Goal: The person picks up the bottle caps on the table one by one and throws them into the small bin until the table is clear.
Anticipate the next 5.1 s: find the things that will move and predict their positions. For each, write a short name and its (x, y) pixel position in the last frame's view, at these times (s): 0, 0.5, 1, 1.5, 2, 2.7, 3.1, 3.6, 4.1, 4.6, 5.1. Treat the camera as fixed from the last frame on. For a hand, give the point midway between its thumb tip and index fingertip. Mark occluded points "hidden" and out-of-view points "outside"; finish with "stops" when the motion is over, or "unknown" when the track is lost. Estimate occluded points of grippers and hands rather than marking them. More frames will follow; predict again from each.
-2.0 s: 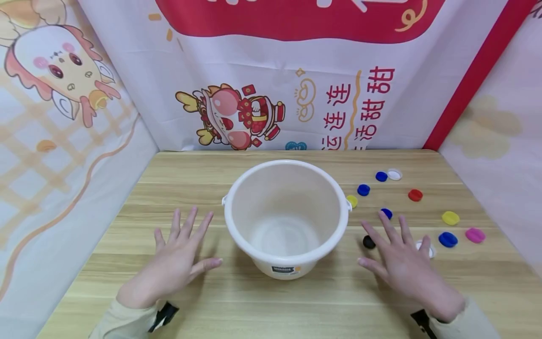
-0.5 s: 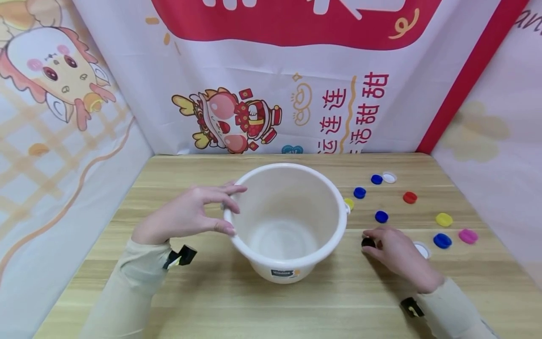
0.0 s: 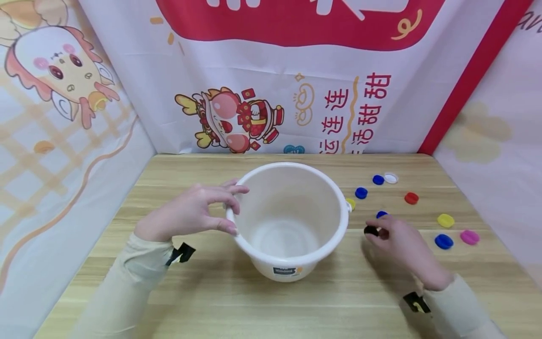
black bottle cap: (371, 232) (359, 193) (311, 173) (296, 182) (291, 185) (300, 240) stops
left hand: (232, 226) (237, 239) (240, 239) stops
right hand: (360, 228) (350, 195) (300, 177) (285, 185) (282, 182) (348, 176) (397, 217) (407, 247) stops

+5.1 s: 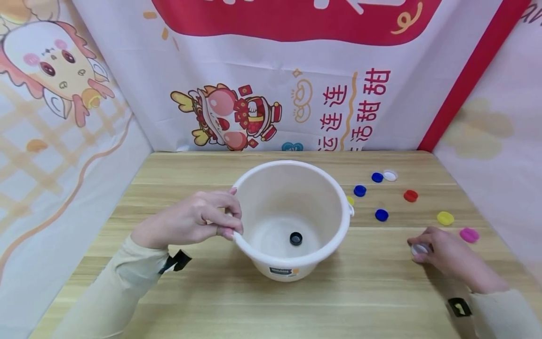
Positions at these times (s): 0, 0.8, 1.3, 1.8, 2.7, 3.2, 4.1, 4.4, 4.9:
white bottle cap: (420, 250) (425, 194) (383, 157) (331, 142) (292, 148) (292, 148) (277, 242) stops
right hand: (406, 249) (407, 192) (365, 159) (312, 145) (276, 155) (276, 157) (308, 152) (346, 157) (413, 193)

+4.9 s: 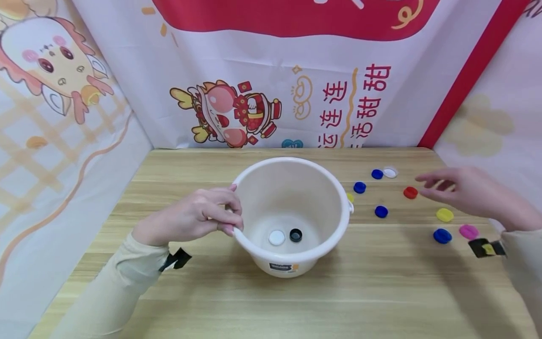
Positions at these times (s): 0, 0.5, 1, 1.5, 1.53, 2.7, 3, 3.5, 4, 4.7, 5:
large blue bottle cap: (442, 235) (442, 235) (442, 234) (441, 234) (441, 234) (441, 234) (440, 235) (424, 209) (391, 174) (317, 152) (292, 150)
right hand: (412, 189) (435, 230) (434, 237) (435, 237) (435, 237) (435, 237) (432, 236) (417, 210) (383, 177) (308, 160) (285, 156)

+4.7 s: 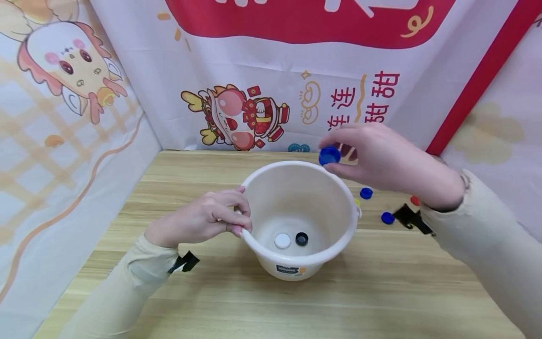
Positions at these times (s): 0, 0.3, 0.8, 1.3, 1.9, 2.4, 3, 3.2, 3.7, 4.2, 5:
large blue bottle cap: (329, 156) (305, 153) (292, 157) (293, 156) (281, 222) stops
right hand: (318, 164) (295, 159) (281, 161) (282, 161) (289, 158) (329, 148) (372, 178) (368, 191) (349, 200) (346, 206) (346, 207)

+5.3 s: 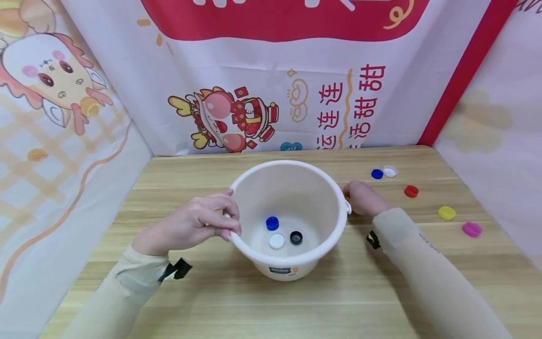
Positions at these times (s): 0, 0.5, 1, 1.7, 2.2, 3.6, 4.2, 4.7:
yellow bottle cap: (347, 199) (345, 190) (344, 159) (322, 167) (316, 173) (296, 238) stops
right hand: (341, 204) (333, 193) (333, 161) (314, 169) (307, 175) (327, 162) (361, 167) (372, 195)

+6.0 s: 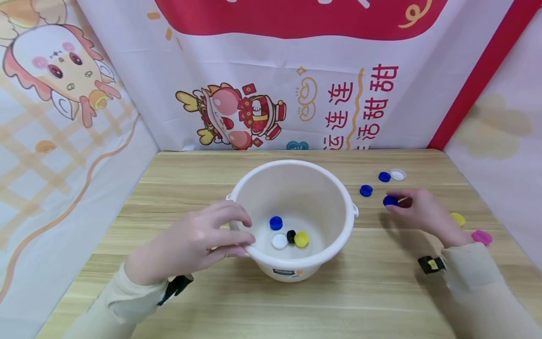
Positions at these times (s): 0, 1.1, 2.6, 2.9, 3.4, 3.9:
small blue bottle cap: (390, 202) (323, 162) (307, 153) (288, 223) stops
right hand: (380, 201) (315, 164) (301, 157) (298, 161) (324, 150) (399, 164)

